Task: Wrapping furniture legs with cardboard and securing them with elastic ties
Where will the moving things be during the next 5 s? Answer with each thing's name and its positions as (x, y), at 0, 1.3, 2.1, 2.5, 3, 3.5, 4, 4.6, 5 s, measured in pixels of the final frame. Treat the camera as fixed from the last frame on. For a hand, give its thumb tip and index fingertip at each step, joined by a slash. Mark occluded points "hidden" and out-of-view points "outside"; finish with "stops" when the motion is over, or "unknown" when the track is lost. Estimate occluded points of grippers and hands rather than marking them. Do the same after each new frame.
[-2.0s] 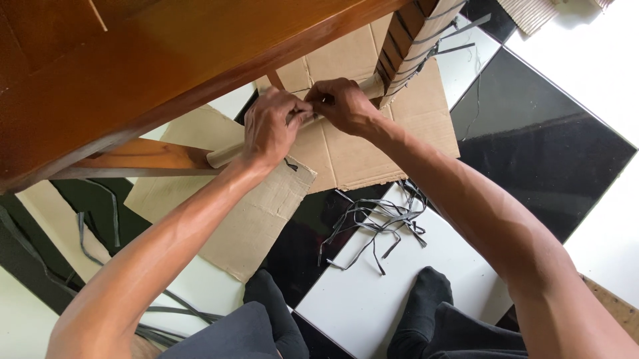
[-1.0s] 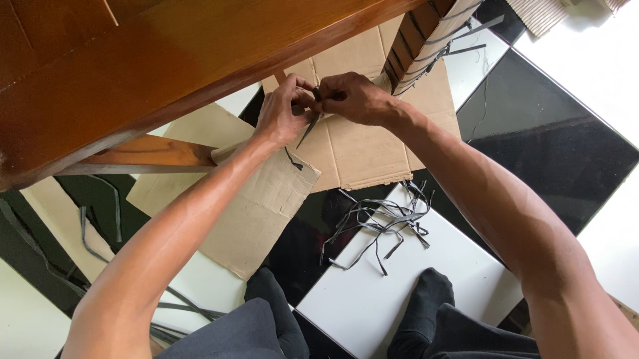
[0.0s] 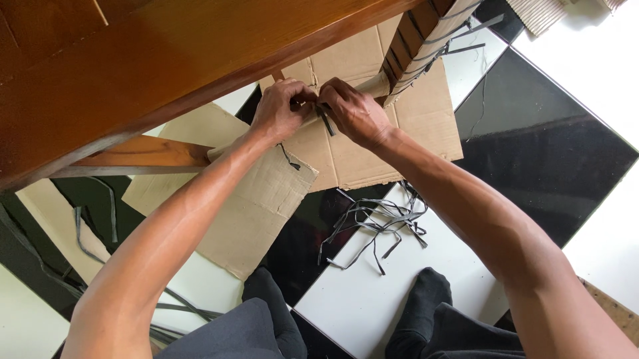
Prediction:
black elastic tie: hidden hidden hidden hidden (377, 132) (344, 99) (344, 103) (342, 92) (341, 98)
left hand: (316, 109)/(317, 103) (301, 119)/(302, 114) (290, 126)/(295, 101) (290, 122)/(297, 99) (334, 103)/(340, 86) (340, 103)/(340, 90) (346, 83)/(335, 96) (344, 79)/(348, 77) (347, 85)/(343, 91)
right hand: (325, 106)/(325, 98) (325, 82)/(327, 84) (366, 173)/(367, 172) (360, 195)/(362, 190) (375, 136)/(375, 139) (348, 106)/(345, 112) (346, 104)/(350, 118) (354, 95)/(344, 107) (355, 63)/(346, 76)

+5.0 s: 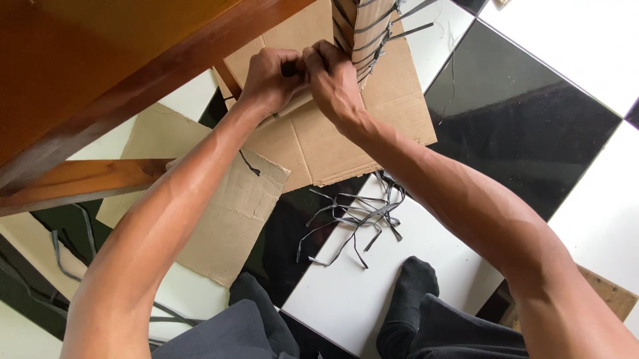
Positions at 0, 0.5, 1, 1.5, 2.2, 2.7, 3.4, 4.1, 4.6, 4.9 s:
left hand: (310, 76)/(305, 84) (304, 81)/(299, 81) (303, 101)/(302, 98) (307, 101)/(302, 97) (308, 96)/(306, 90) (301, 92)/(299, 78) (301, 86)/(303, 84) (300, 68)/(291, 77) (303, 63)/(291, 78) (289, 64)/(287, 74)
right hand: (309, 53)/(304, 67) (323, 107)/(317, 118) (300, 88)/(303, 90) (301, 97)/(305, 90) (313, 98)/(311, 93) (322, 107)/(319, 111) (340, 103)/(336, 106) (326, 117)/(323, 115) (317, 76)/(316, 75) (328, 96)/(327, 96)

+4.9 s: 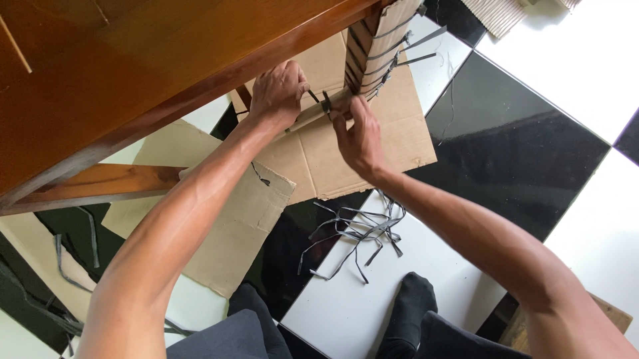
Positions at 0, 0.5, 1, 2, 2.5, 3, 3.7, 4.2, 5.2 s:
black elastic tie: (326, 105) (320, 110) (320, 111) (318, 96) (322, 101) (326, 106) (329, 105) (326, 104) (328, 91)
left hand: (300, 81)/(298, 90) (292, 77)/(294, 86) (303, 74)/(295, 78) (311, 94)/(319, 96) (323, 104)/(318, 106) (331, 99)/(325, 112) (321, 97)/(321, 101) (323, 100)/(322, 98) (240, 122)/(233, 95)
right hand: (336, 113)/(335, 112) (338, 139)/(339, 134) (331, 139)/(328, 138) (322, 98)/(318, 99) (333, 107)/(331, 98) (330, 108)/(335, 104) (331, 119)/(338, 117) (327, 123)/(334, 124) (339, 213)/(338, 204)

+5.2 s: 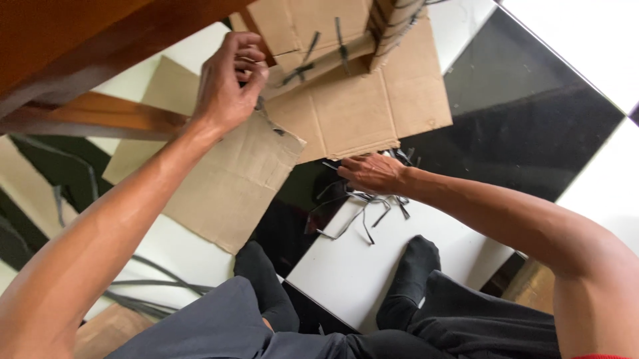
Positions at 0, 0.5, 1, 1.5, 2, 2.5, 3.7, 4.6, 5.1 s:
black elastic tie: hidden (328, 151) (262, 125) (250, 116) (248, 124) (233, 94) (240, 102) (233, 108) (231, 101)
left hand: (260, 71)/(256, 40) (210, 79)/(214, 57) (232, 92)/(237, 85) (234, 87)/(239, 82) (230, 87)/(226, 75) (235, 99)/(232, 95) (226, 87)/(227, 92) (210, 73)/(218, 86) (226, 97)/(231, 83)
right hand: (349, 181)/(348, 172) (331, 165)/(330, 168) (256, 134)/(253, 133) (255, 117)/(251, 125) (274, 178)/(277, 184) (234, 101)/(237, 110) (263, 120)/(265, 100) (246, 133)/(245, 146) (241, 120)/(243, 122)

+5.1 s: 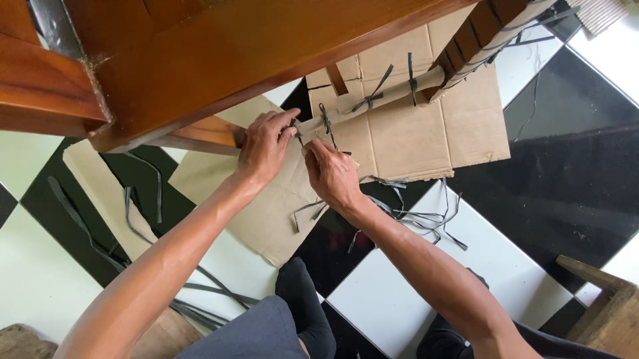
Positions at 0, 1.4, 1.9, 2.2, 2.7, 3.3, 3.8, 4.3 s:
black elastic tie: (299, 135) (289, 116) (291, 125) (291, 121) (296, 124) (297, 131) stops
left hand: (294, 130)/(299, 117) (291, 112)/(287, 106) (294, 136)/(296, 126) (293, 121)/(291, 128) (292, 111)/(294, 119) (285, 106)/(288, 112) (289, 102)/(281, 94) (361, 166)/(359, 166)
right hand: (307, 154)/(308, 156) (294, 121)/(293, 127) (303, 127)/(302, 126) (303, 123)/(304, 118) (298, 122)/(303, 126) (298, 148)/(308, 153) (350, 198)/(348, 192) (419, 225)/(413, 202)

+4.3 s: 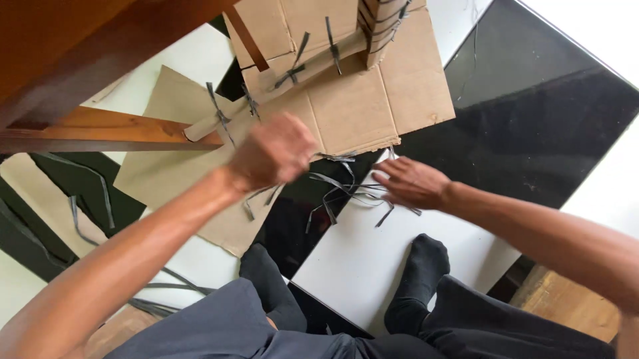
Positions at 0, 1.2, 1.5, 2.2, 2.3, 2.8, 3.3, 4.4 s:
bunch of black elastic ties: (351, 190) (389, 136) (379, 146) (367, 137) (373, 133) (358, 130) (434, 70) (518, 30)
left hand: (306, 143)/(304, 143) (306, 179)/(306, 173) (316, 176)/(316, 168) (343, 181)/(345, 173) (339, 172)/(343, 165) (339, 152)/(334, 147) (332, 189)/(332, 185) (272, 180)/(273, 182)
right hand: (385, 195)/(376, 173) (377, 146)/(391, 144) (371, 145)/(374, 171) (361, 132)/(347, 142) (366, 122)/(350, 134) (351, 125)/(335, 137) (429, 78)/(415, 84) (527, 27)/(518, 47)

